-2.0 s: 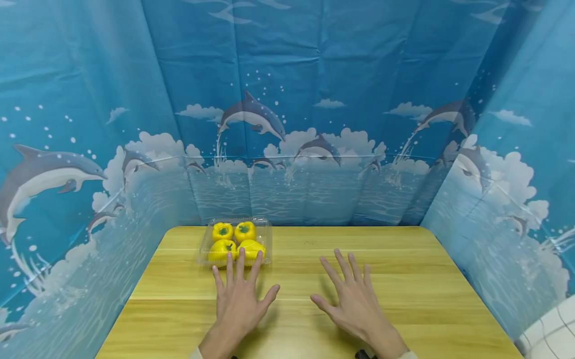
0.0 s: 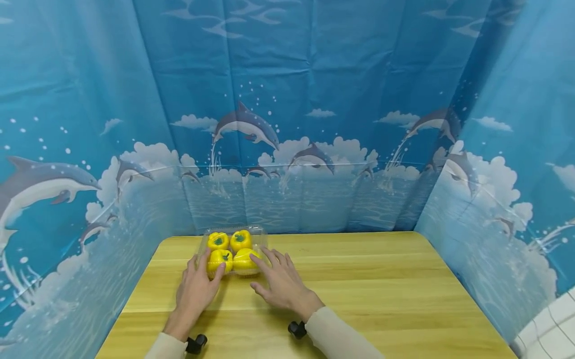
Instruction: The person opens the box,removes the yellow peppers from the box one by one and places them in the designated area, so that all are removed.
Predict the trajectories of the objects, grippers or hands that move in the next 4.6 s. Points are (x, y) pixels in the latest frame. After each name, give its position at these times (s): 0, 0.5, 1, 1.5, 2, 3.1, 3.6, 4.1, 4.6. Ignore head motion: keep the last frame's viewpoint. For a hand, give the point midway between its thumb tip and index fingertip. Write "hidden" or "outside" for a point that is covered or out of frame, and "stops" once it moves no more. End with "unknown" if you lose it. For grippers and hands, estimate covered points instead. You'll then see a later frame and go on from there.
clear plastic clamshell box: (233, 251) (236, 252) (239, 254) (244, 257) (251, 260) (273, 271) (282, 276) (290, 281) (297, 286)
left hand: (225, 255) (228, 256) (230, 259) (237, 261) (245, 266) (264, 280) (271, 287) (278, 293) (283, 299)
right hand: (259, 269) (264, 270) (269, 270) (277, 272) (287, 278) (311, 288) (321, 293) (330, 299) (338, 302)

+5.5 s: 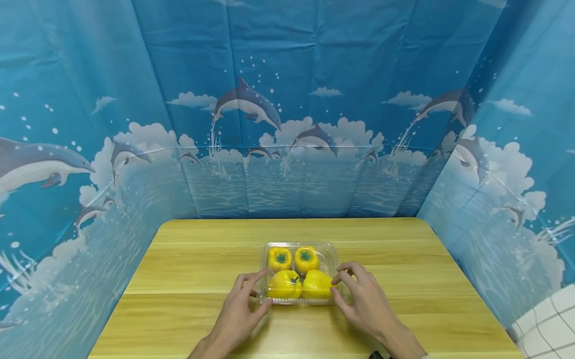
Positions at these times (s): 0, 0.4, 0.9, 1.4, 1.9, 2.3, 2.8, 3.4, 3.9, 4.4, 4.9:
left hand: (280, 285) (275, 288) (271, 293) (271, 295) stops
right hand: (342, 288) (337, 286) (320, 286) (294, 290) (275, 303) (275, 307) (275, 303) (278, 298) (289, 294) (305, 287) (326, 285)

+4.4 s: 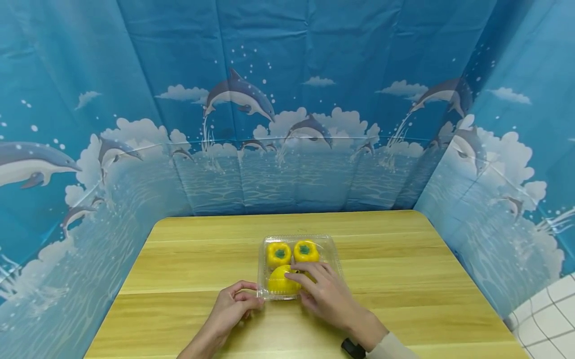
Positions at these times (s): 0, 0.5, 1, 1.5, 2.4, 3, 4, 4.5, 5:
left hand: (271, 295) (270, 295) (271, 286) (272, 283) (270, 282) (270, 282) (290, 299) (311, 300) (312, 301)
right hand: (302, 283) (323, 281) (326, 281) (332, 279) (332, 273) (334, 275) (324, 280) (324, 283) (326, 272)

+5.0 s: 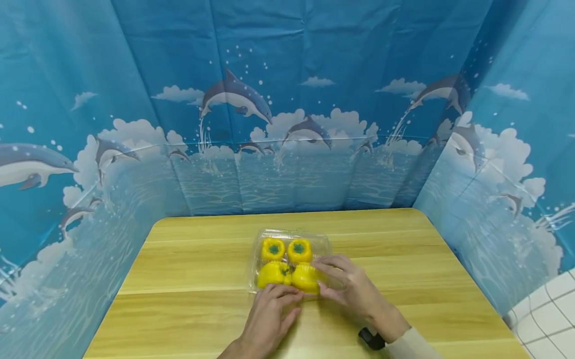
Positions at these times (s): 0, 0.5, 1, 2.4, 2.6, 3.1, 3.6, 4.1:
left hand: (311, 302) (311, 301) (313, 302) (277, 278) stops
right hand: (324, 272) (326, 251) (339, 225) (338, 228) (338, 230) (334, 238) stops

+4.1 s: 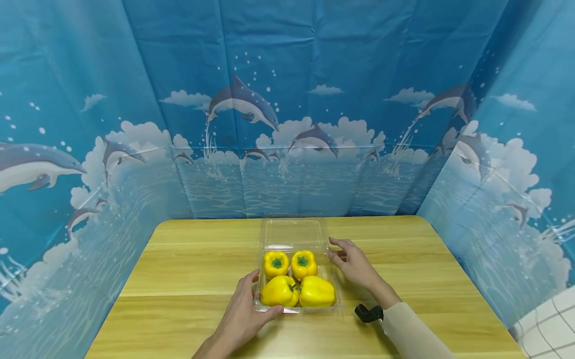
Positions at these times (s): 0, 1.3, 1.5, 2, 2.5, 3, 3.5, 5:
yellow bell pepper: (316, 292) (316, 292) (316, 292) (318, 293) (317, 294) (318, 294) (318, 293) (323, 282)
right hand: (337, 245) (327, 260) (320, 274) (317, 291) (314, 296) (314, 296) (316, 295) (329, 278)

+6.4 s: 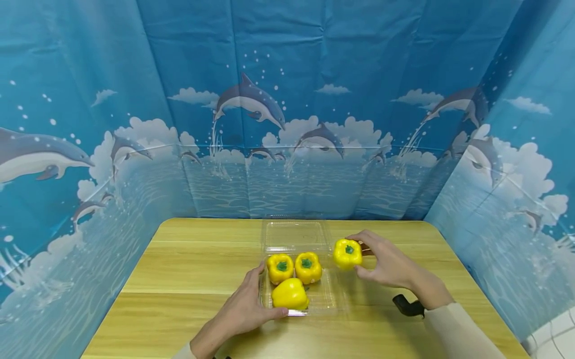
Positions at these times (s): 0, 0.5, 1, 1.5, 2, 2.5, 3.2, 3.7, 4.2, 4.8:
yellow bell pepper: (348, 254) (356, 251) (359, 252) stops
right hand: (358, 254) (366, 248) (369, 248) (370, 249) (371, 249) (369, 251) (370, 250) (369, 248) (365, 246) (352, 251)

